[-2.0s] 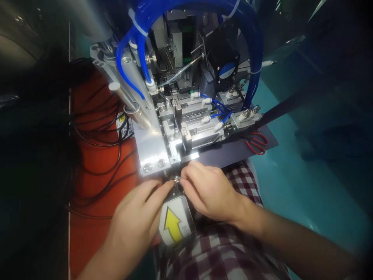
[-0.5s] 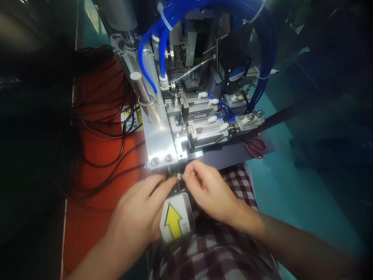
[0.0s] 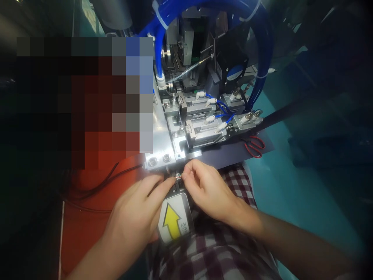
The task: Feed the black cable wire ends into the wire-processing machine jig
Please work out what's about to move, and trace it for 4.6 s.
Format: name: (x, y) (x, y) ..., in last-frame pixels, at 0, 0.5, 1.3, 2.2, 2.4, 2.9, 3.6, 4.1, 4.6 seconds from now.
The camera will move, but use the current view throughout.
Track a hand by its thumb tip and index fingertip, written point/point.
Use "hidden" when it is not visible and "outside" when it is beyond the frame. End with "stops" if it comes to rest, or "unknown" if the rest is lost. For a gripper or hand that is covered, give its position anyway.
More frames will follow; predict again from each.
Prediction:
left hand: (156, 198)/(171, 181) (161, 192)/(171, 182) (161, 192)/(170, 180) (157, 195)/(171, 181) (156, 196)/(171, 182) (160, 192)/(171, 182) (158, 196)/(171, 182) (156, 197)/(171, 181) (156, 201)/(172, 181)

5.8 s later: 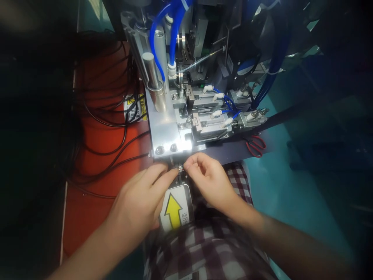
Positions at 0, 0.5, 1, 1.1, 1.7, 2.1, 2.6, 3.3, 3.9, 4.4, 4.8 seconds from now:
left hand: (160, 187)/(174, 173) (162, 188)/(176, 172) (162, 186)/(175, 172) (163, 185)/(175, 172) (160, 189)/(175, 172) (160, 187)/(174, 173) (162, 185)/(175, 172) (167, 181)/(176, 172) (167, 180)/(179, 172) (169, 183)/(177, 170) (160, 183)/(173, 173)

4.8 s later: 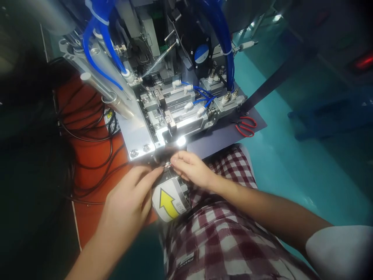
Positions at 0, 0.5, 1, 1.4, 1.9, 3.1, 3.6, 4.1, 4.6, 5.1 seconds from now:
black cable with stripped wire ends: (167, 165) (166, 166) (166, 167) (167, 165) (143, 181) (124, 162) (121, 159) outside (163, 217) (173, 192)
left hand: (148, 182)/(160, 171) (144, 182)/(159, 171) (144, 182)/(159, 170) (145, 182)/(161, 171) (126, 196)/(132, 189) (113, 169)/(125, 164) (133, 178)/(127, 164) outside/(76, 263) (158, 233)/(164, 231) (171, 201)/(175, 193)
right hand: (169, 159)/(176, 168) (170, 160)/(176, 167) (171, 160)/(175, 167) (170, 154)/(174, 167) (168, 160)/(174, 168) (220, 195)/(218, 197) unknown

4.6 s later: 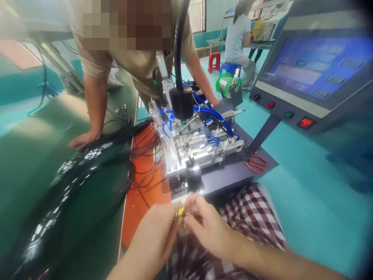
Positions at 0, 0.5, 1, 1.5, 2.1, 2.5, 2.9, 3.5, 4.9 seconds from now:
black cable with stripped wire ends: (181, 213) (189, 199) (187, 197) (186, 197) (183, 196) (181, 195) (182, 194) (182, 195) (185, 186)
left hand: (177, 222)/(181, 226) (187, 204)/(191, 202) (187, 200)/(189, 196) (186, 200)/(186, 200) (182, 195)/(183, 193) (180, 194)/(178, 193) (180, 192)/(178, 198) (181, 194)/(179, 197) (184, 185)/(182, 193)
right hand: (186, 220)/(185, 210) (192, 201)/(194, 204) (190, 198)/(191, 200) (187, 198)/(190, 199) (183, 195)/(186, 197) (184, 195)/(184, 198) (186, 199)/(187, 203) (185, 196)/(187, 198) (186, 184)/(187, 188)

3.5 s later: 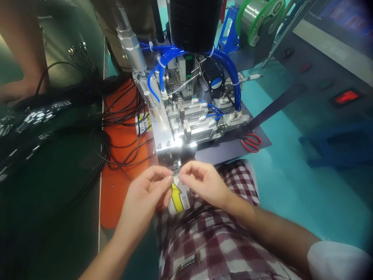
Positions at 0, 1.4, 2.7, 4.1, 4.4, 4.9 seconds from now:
black cable with stripped wire ends: (175, 177) (178, 166) (180, 163) stops
left hand: (174, 176)/(170, 179) (178, 166)/(175, 174) (169, 170)/(177, 165) stops
right hand: (178, 178)/(181, 180) (180, 164)/(181, 168) (180, 159)/(185, 166) (181, 158)/(185, 165) (182, 163)/(186, 167) (182, 164)/(185, 166)

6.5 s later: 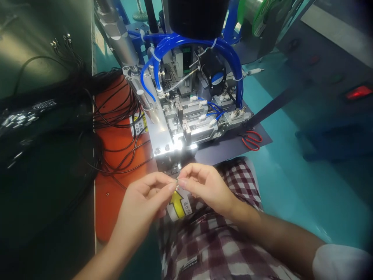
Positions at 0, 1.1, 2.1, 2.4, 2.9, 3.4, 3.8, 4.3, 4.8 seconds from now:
left hand: (177, 182)/(173, 192) (175, 180)/(171, 187) (171, 179)/(167, 188) (170, 177)/(168, 184) (171, 177)/(167, 188) (174, 182)/(171, 189) (176, 184)/(171, 191) (175, 181)/(171, 188) (175, 180)/(170, 188)
right hand: (173, 183)/(181, 183) (175, 178)/(178, 178) (173, 180)/(177, 180) (174, 179)/(177, 184) (174, 178)/(177, 183) (178, 180)/(184, 185) (177, 182)/(185, 192) (176, 174)/(181, 181) (175, 178)/(182, 185)

